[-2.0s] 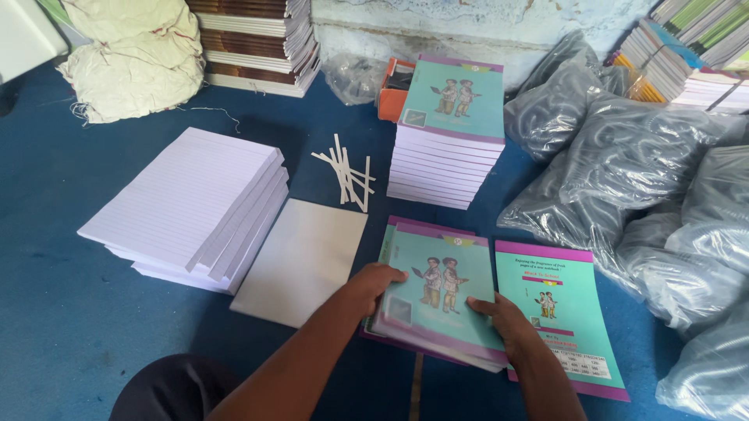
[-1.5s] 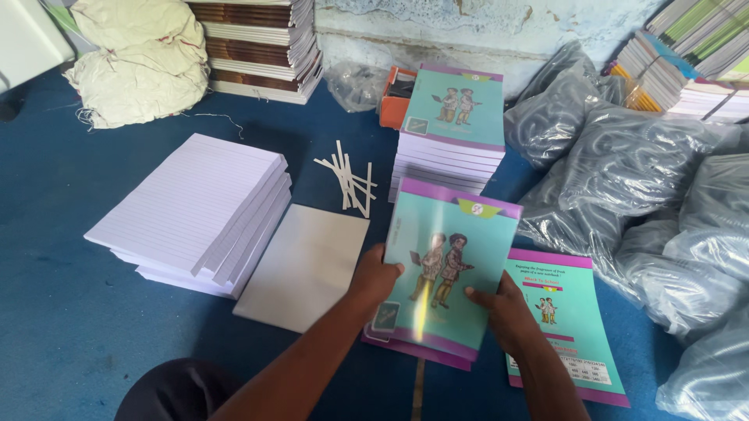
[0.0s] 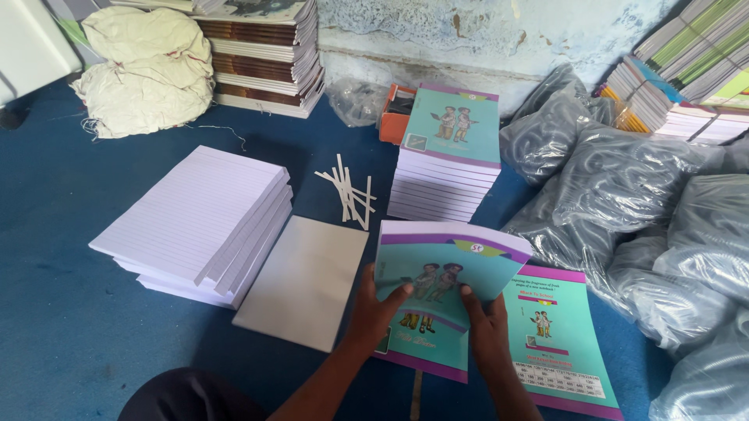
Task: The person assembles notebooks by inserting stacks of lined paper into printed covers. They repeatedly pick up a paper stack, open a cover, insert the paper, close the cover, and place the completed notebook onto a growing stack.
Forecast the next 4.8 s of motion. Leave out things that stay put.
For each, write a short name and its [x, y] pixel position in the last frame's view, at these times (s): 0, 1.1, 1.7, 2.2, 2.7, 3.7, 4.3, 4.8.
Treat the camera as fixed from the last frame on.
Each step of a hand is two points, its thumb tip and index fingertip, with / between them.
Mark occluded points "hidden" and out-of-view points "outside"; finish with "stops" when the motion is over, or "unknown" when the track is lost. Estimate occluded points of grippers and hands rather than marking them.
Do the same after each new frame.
teal-covered notebook: [439, 278] [441, 282] [440, 279] [437, 283] [438, 280] [461, 133] [461, 113] [458, 118]
left hand: [408, 288]/[391, 270] [400, 289]/[386, 273] [400, 289]/[388, 274] [402, 290]/[386, 276] [402, 286]/[392, 277] [433, 121]/[430, 118] [434, 104]/[427, 100] [434, 108]/[427, 110]
right hand: [466, 289]/[472, 278] [461, 305]/[474, 281] [463, 305]/[478, 283] [466, 311]/[481, 287] [468, 313]/[472, 294] [503, 148]/[497, 153] [494, 121]/[493, 128] [491, 124]/[492, 130]

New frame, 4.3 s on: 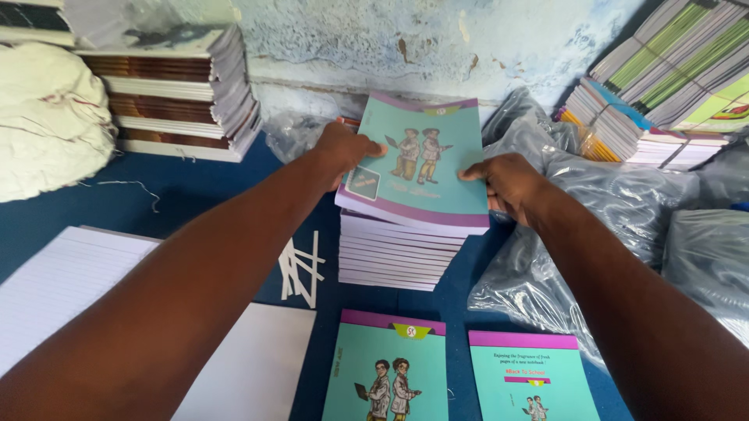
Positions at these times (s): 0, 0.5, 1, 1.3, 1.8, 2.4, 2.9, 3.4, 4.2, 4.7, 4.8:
left hand: [384, 151]/[374, 145] [384, 154]/[377, 155] [383, 154]/[376, 157] [384, 155]/[378, 157] [382, 156]/[372, 157] [384, 162]/[350, 155] [431, 203]/[418, 169] [452, 241]/[452, 205] [453, 241]/[446, 212] stops
right hand: [461, 173]/[459, 178] [457, 172]/[458, 178] [453, 178]/[457, 183] [452, 179]/[456, 184] [450, 182]/[460, 192] [452, 178]/[470, 166] [478, 180]/[471, 190] [473, 246]/[463, 225] [468, 242]/[462, 235] [468, 241]/[467, 250] [468, 241]/[468, 250]

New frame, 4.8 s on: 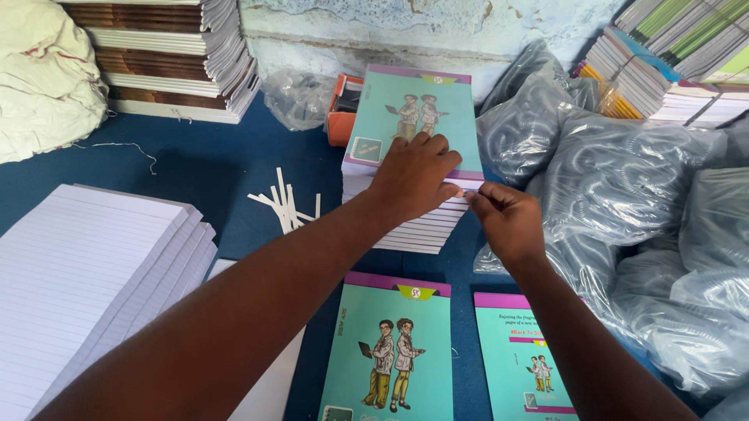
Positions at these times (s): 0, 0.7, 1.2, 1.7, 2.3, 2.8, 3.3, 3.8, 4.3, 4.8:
stack of lined paper: [73, 281] [73, 281] [73, 281] [73, 281] [73, 281] [73, 281] [73, 281] [73, 281] [73, 281] [73, 263]
left hand: [456, 196]/[453, 165] [455, 197]/[454, 168] [468, 206]/[467, 161] [411, 276]/[418, 263] [347, 404]/[349, 381] outside/[322, 394] outside/[326, 393] [185, 398]/[201, 385] outside/[35, 412] outside
right hand: [471, 195]/[470, 205] [470, 195]/[469, 203] [475, 203]/[479, 190] [484, 262]/[485, 253] [449, 403]/[451, 383] outside/[448, 420] outside outside/[451, 405] outside/[439, 403] outside/[442, 397]

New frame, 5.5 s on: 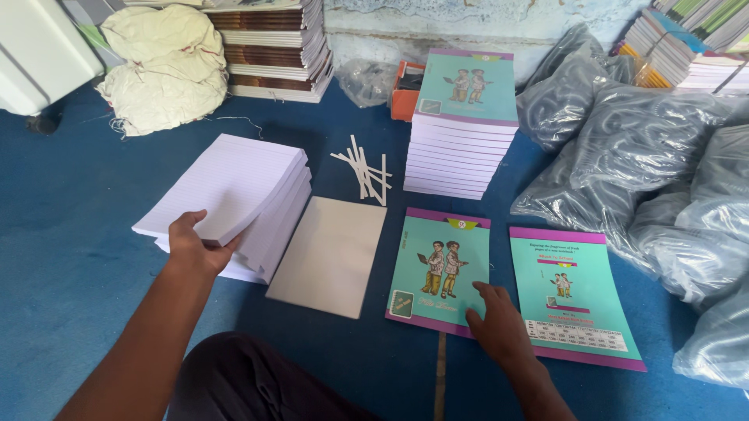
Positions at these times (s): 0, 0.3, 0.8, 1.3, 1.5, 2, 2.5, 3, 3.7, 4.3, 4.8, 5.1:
stack of lined paper: [222, 188] [220, 188] [219, 188] [214, 179] [239, 171] [350, 216] [404, 264] [413, 280] [426, 285] [422, 292] stops
left hand: [202, 212]/[207, 222] [201, 216]/[209, 217] [207, 217]/[211, 224] [207, 208]/[210, 209] [232, 205]/[232, 199] [337, 252]/[321, 240] [387, 301]/[375, 291] [401, 317]/[389, 307] [355, 293]/[369, 296] [377, 277]/[379, 291] [394, 298]/[382, 282] [383, 298]/[380, 282]
right hand: [469, 312]/[478, 284] [467, 312]/[474, 284] [464, 314]/[470, 286] [464, 316]/[468, 288] [462, 310]/[468, 284] [452, 301]/[458, 284] [439, 277]/[423, 290] [434, 298]/[439, 294] [452, 303]/[455, 300] [457, 305]/[457, 301] stops

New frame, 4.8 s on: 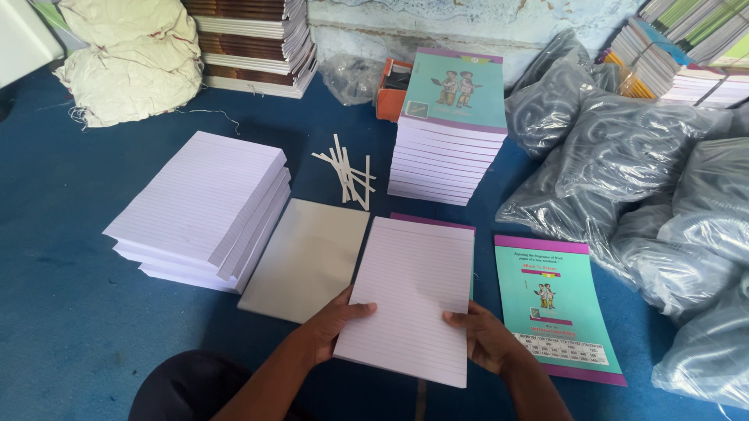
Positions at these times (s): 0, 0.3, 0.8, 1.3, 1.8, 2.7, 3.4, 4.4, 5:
stack of lined paper: [410, 298] [406, 301] [403, 301] [397, 290] [390, 286] [398, 283] [414, 287] [414, 293] [422, 292]
teal front cover with two students: [431, 272] [431, 272] [431, 272] [431, 272] [437, 280] [514, 267] [463, 257] [434, 283] [429, 282]
left hand: [377, 307]/[366, 288] [366, 307]/[364, 288] [374, 314]/[368, 288] [370, 309]/[365, 285] [365, 307]/[360, 284] [371, 304]/[368, 282] [396, 296]/[392, 276] [386, 282]/[388, 283] [370, 269]/[389, 281]
right hand: [444, 314]/[446, 306] [442, 315]/[441, 306] [437, 317]/[438, 308] [450, 293]/[454, 309] [447, 323]/[486, 321] [550, 295]/[559, 292] [505, 292]/[503, 287] [476, 309]/[479, 308] [471, 308]/[477, 306]

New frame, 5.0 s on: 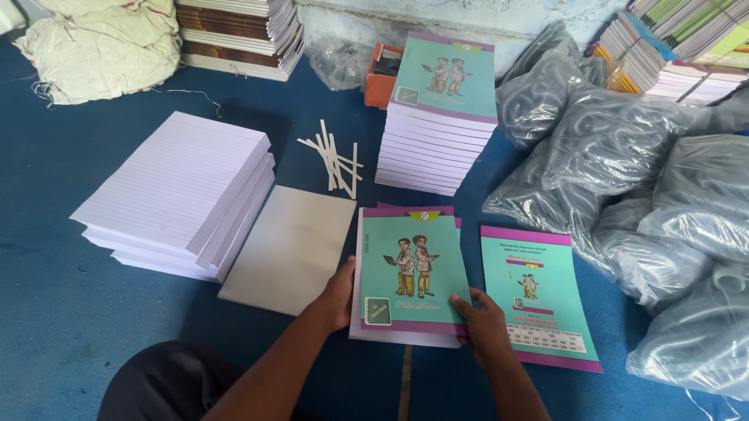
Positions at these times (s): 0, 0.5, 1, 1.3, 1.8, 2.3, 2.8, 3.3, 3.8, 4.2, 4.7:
teal back cover with printed table: [535, 294] [535, 294] [535, 294] [535, 294] [535, 294] [535, 294] [535, 294] [535, 294] [535, 294] [536, 290] [554, 251]
left hand: [353, 258]/[372, 269] [354, 258]/[371, 270] [355, 259]/[371, 271] [355, 260]/[367, 274] [354, 259]/[367, 274] [353, 260]/[367, 274] [353, 258]/[368, 271] [378, 274]/[371, 267] stops
right hand: [453, 297]/[459, 295] [451, 296]/[456, 294] [445, 298]/[452, 299] [442, 300]/[455, 303] [442, 299]/[459, 301] [441, 300]/[457, 300] [436, 304]/[461, 305] [434, 304]/[460, 314] [478, 311]/[514, 306] [497, 306]/[514, 313] [558, 276]/[560, 277]

